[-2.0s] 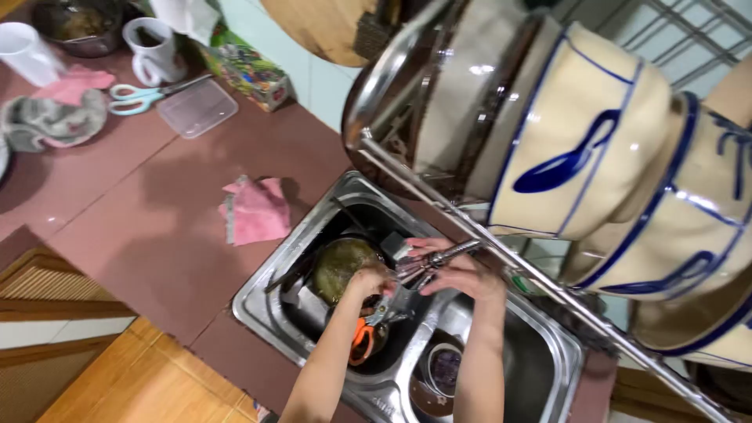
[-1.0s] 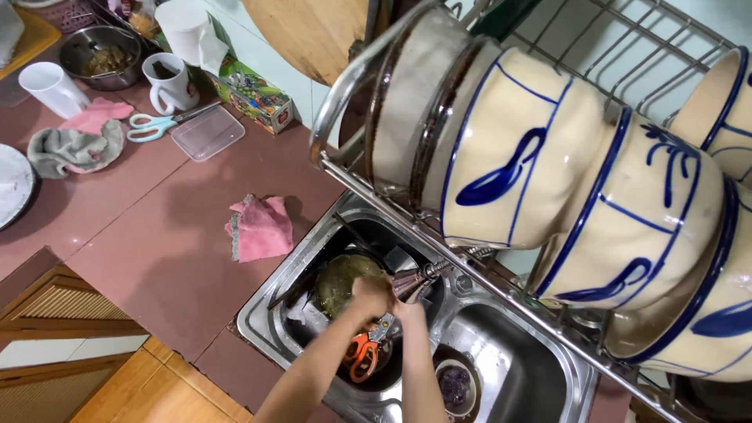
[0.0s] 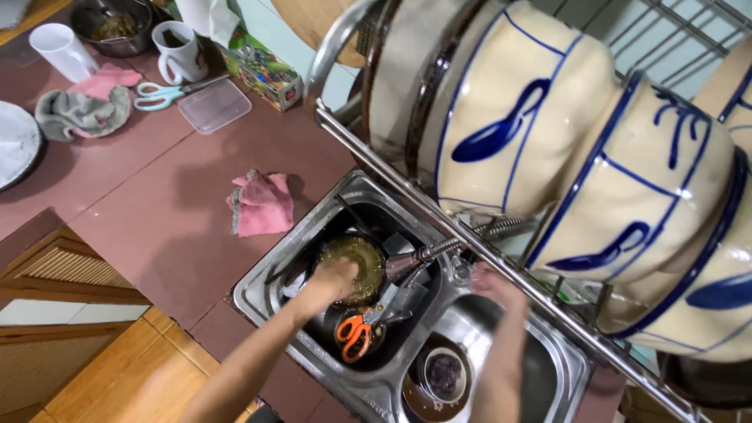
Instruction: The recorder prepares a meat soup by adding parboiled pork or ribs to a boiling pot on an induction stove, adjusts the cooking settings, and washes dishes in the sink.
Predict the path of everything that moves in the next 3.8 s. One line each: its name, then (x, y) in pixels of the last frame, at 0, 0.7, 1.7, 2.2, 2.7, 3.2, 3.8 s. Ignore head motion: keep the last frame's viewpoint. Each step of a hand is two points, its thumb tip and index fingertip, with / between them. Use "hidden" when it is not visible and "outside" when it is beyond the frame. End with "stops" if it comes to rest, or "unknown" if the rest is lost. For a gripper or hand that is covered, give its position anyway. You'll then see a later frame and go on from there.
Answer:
pink cloth with grey edge: (261, 203) (261, 203) (262, 222) (290, 221) stops
grey and pink towel: (83, 110) (83, 110) (83, 110) (54, 130) outside outside outside
left hand: (353, 292)/(350, 277) (328, 246)/(320, 209) (244, 227)/(234, 202) outside/(4, 217) outside outside outside
right hand: (480, 278)/(476, 266) (521, 292)/(517, 281) (291, 301)/(302, 268) (46, 130)/(57, 106) outside outside outside

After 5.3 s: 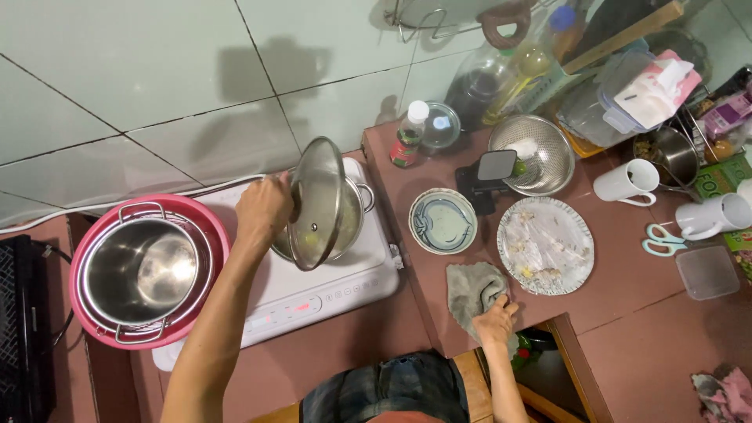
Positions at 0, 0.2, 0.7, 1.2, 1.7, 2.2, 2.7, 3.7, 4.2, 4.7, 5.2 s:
grey and pink towel: (476, 296) (477, 299) (658, 348) (703, 357) (710, 366) stops
glass pot lid with beige knob: (315, 203) (297, 206) (496, 262) (674, 295) (686, 281) (654, 300) stops
black plate with striped white rim: (545, 246) (545, 246) (545, 246) (545, 246) (545, 246) (545, 246) (569, 251) (588, 254) (561, 252) (546, 250) (546, 258)
clear plastic wrap: (545, 246) (545, 246) (545, 246) (545, 246) (545, 246) (545, 246) (564, 251) (600, 255) (621, 249) (620, 227) (626, 224)
parboiled pork pieces: hidden hidden hidden hidden hidden hidden hidden (579, 271) (562, 252) (546, 249) (545, 257)
left hand: (286, 173)/(277, 195) (266, 197)/(280, 217) (480, 263)/(483, 240) (649, 294)/(659, 300) (663, 288)/(666, 285) (636, 322)/(646, 314) (529, 240)/(519, 242) (590, 235)/(588, 242) (510, 270)/(508, 268) (510, 272)/(506, 259) (531, 268)/(505, 254)
right hand: (481, 318)/(502, 300) (487, 321)/(509, 301) (689, 379)/(697, 372) (714, 389)/(700, 377) (684, 379)/(666, 371) (601, 344)/(588, 330) (582, 296)/(572, 294) (592, 313)/(585, 309) (643, 235)/(637, 227) (632, 221)/(627, 218) (572, 244)/(570, 240)

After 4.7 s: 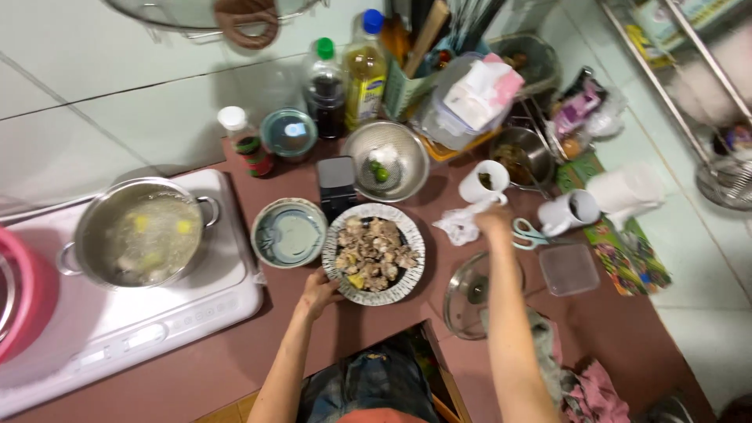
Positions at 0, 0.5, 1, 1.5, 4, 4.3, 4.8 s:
black plate with striped white rim: (374, 254) (373, 262) (378, 276) (388, 272) (380, 253) stops
dark chopsticks: hidden hidden hidden hidden outside (426, 176) (422, 207)
parboiled pork pieces: (374, 253) (374, 260) (380, 272) (389, 266) (373, 240) stops
left hand: (339, 280)/(339, 267) (339, 275)/(330, 262) (330, 268)/(328, 269) (341, 254)/(342, 283) unknown
right hand: (468, 215)/(468, 213) (412, 244)/(414, 239) (433, 272)/(427, 261) (447, 253)/(434, 248) outside (455, 139)/(460, 129) (385, 289)/(361, 245)

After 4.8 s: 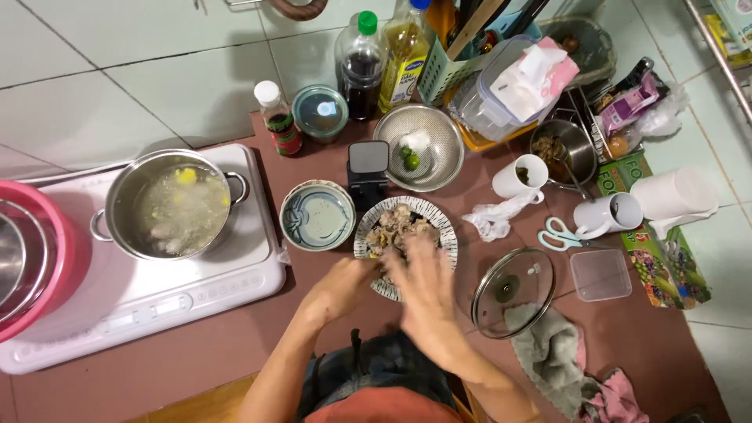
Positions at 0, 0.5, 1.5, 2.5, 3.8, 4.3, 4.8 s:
black plate with striped white rim: (405, 244) (405, 250) (262, 252) (123, 227) (86, 239) (101, 238) (93, 238)
dark chopsticks: (463, 204) (454, 223) (318, 215) (106, 302) (162, 227) (119, 247) (126, 216)
parboiled pork pieces: (399, 233) (403, 247) (245, 254) (53, 229) (100, 199) stops
left hand: (373, 270)/(377, 262) (363, 264)/(357, 270) (185, 270)/(198, 260) (60, 233)/(59, 225) (2, 230)/(15, 226) (11, 228)/(34, 226) (2, 229)/(26, 227)
right hand: (421, 289)/(402, 242) (447, 230)/(449, 231) (302, 212)/(311, 223) (84, 291)/(79, 286) (182, 213)/(182, 214) (110, 240)/(113, 239) (139, 207)/(138, 208)

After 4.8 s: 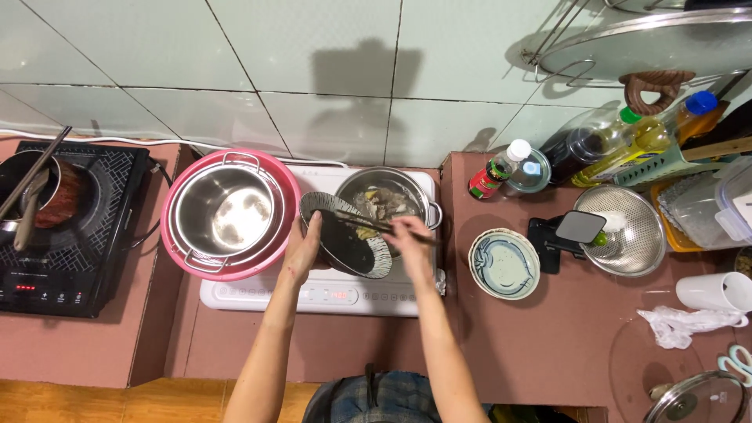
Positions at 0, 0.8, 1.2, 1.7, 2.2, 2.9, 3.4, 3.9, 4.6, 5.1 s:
glass pot lid with beige knob: (696, 401) (696, 401) (696, 401) (696, 401) (696, 401) (696, 401) (696, 401) (696, 401) (696, 401) outside
black plate with striped white rim: (345, 235) (308, 251) (285, 255) (289, 257) (303, 250) (510, 317) (597, 363) (613, 350) (621, 338) (621, 338)
dark chopsticks: (382, 228) (417, 238) (414, 212) (416, 214) (477, 236) (596, 381) outside (639, 363) (628, 336) (628, 336)
parboiled pork pieces: (388, 206) (388, 206) (375, 226) (380, 228) (390, 230) stops
left hand: (316, 213)/(312, 212) (269, 242)/(269, 231) (237, 257)/(244, 242) (241, 261)/(246, 245) (264, 258)/(265, 241) (472, 297)/(475, 281) (572, 354)/(562, 323) (581, 336)/(573, 318) outside outside
right hand: (397, 224)/(392, 224) (427, 228)/(426, 229) (420, 210)/(422, 208) (412, 207)/(414, 204) (482, 225)/(484, 227) (641, 394)/(635, 391) outside (640, 398)/(647, 380) outside outside

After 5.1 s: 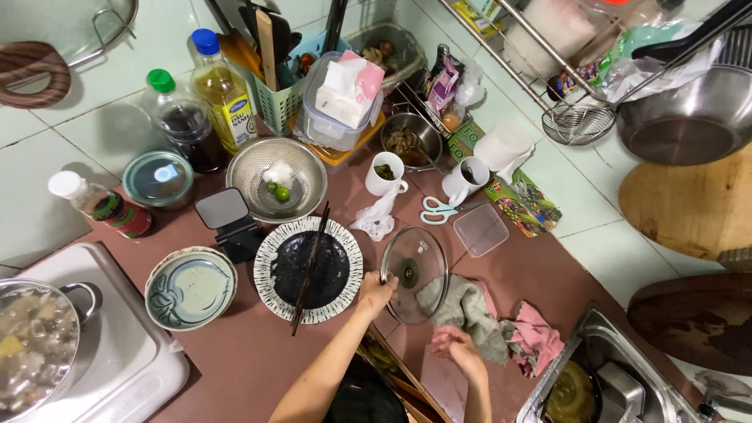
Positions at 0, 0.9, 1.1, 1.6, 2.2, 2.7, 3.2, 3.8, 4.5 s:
glass pot lid with beige knob: (414, 275) (202, 290) (26, 320) outside outside stops
two-handled steel soup pot: (26, 348) (26, 348) (26, 348) (26, 348) (52, 324) (22, 342) (11, 339) stops
left hand: (397, 279)/(395, 282) outside/(81, 390) outside outside outside outside outside outside outside/(74, 422)
right hand: (445, 342)/(436, 330) (202, 281)/(186, 288) (30, 308)/(36, 292) outside (78, 281)/(88, 269) (121, 286)/(117, 286) (126, 357)/(123, 344) (94, 289)/(99, 286) (92, 293)/(98, 294)

